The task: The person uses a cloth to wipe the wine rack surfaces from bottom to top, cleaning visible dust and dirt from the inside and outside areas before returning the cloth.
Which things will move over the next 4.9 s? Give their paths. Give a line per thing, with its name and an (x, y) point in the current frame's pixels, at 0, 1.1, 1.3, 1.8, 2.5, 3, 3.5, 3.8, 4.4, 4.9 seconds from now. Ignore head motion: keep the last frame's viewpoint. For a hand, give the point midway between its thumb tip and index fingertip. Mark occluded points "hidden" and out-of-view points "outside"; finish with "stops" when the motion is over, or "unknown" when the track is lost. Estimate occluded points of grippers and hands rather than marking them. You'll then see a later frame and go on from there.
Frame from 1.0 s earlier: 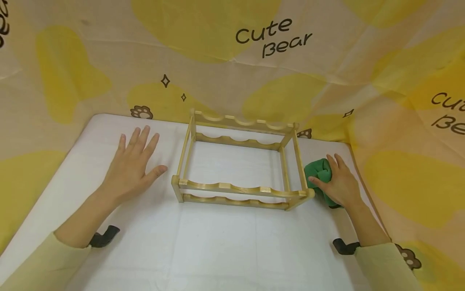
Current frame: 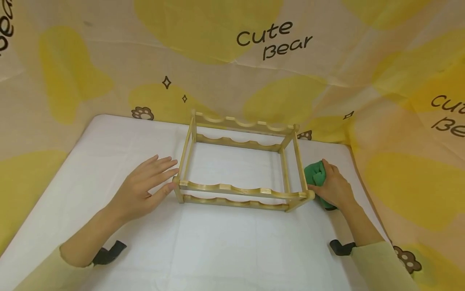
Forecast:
green cloth: (318, 179) (330, 177) (332, 178) (333, 185) (340, 197) (336, 208) (315, 221) (297, 227) (278, 222) (268, 217)
right hand: (314, 174) (328, 172) (330, 173) (331, 180) (336, 190) (335, 206) (316, 222) (297, 226) (278, 220) (266, 217)

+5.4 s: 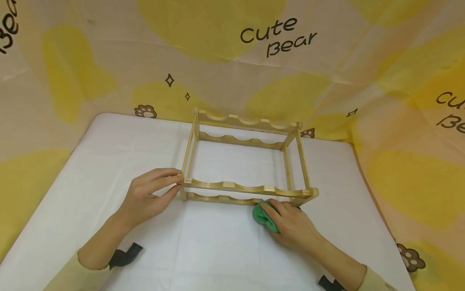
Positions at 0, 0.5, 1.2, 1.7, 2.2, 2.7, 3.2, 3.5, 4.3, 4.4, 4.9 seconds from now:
green cloth: (265, 216) (241, 214) (211, 211) (207, 210) (227, 213) (252, 215) (277, 219) (289, 221) (308, 214) (308, 214) (289, 212)
right hand: (264, 215) (236, 215) (209, 211) (206, 209) (225, 215) (251, 218) (275, 219) (288, 222) (308, 215) (308, 215) (289, 213)

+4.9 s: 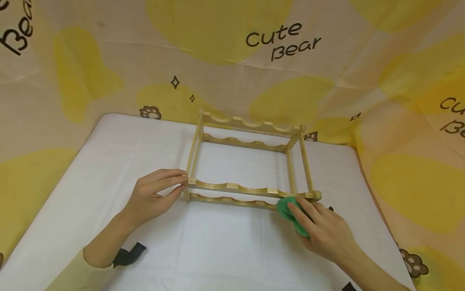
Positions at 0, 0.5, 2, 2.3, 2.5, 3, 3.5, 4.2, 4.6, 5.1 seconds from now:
green cloth: (292, 213) (268, 211) (220, 203) (234, 206) (248, 207) (270, 209) (292, 210) (330, 206) (339, 200) (345, 193)
left hand: (183, 183) (183, 183) (183, 184) (183, 183) (183, 183) (187, 183) (186, 184) (182, 181) (178, 178) (178, 164)
right hand: (292, 215) (268, 212) (218, 206) (236, 208) (250, 209) (272, 210) (294, 210) (331, 206) (340, 200) (346, 192)

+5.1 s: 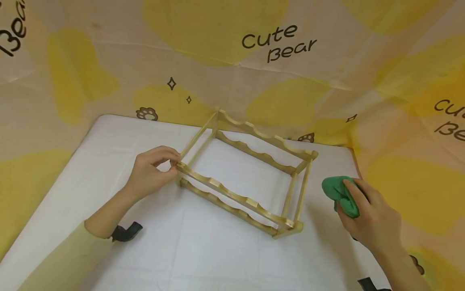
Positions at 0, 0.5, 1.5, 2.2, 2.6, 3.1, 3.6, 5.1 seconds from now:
left hand: (174, 165) (176, 151) (187, 133) (190, 122) (194, 112) (194, 135) (204, 179) (206, 223)

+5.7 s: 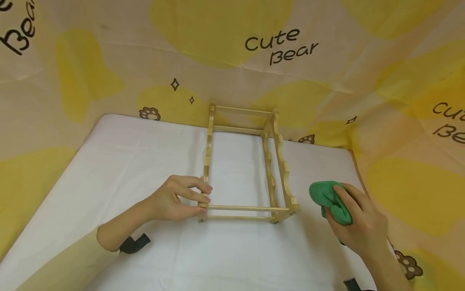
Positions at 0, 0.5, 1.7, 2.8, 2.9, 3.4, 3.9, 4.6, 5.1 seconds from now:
green cloth: (330, 200) (319, 213) (271, 233) (243, 229) (238, 228) (218, 226) (209, 222) (232, 224) (249, 226)
right hand: (331, 199) (319, 213) (272, 234) (241, 231) (237, 230) (216, 227) (205, 226) (228, 226) (248, 227)

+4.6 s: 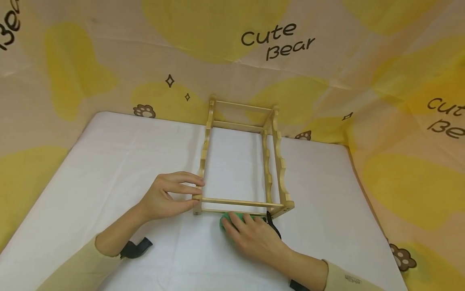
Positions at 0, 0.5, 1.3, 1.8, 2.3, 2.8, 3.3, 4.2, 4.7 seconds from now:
green cloth: (230, 221) (247, 223) (277, 228) (290, 224) (286, 223) (269, 220) (241, 218) (212, 215) (223, 216)
right hand: (226, 224) (246, 225) (283, 230) (293, 227) (289, 226) (270, 223) (242, 219) (208, 216) (221, 217)

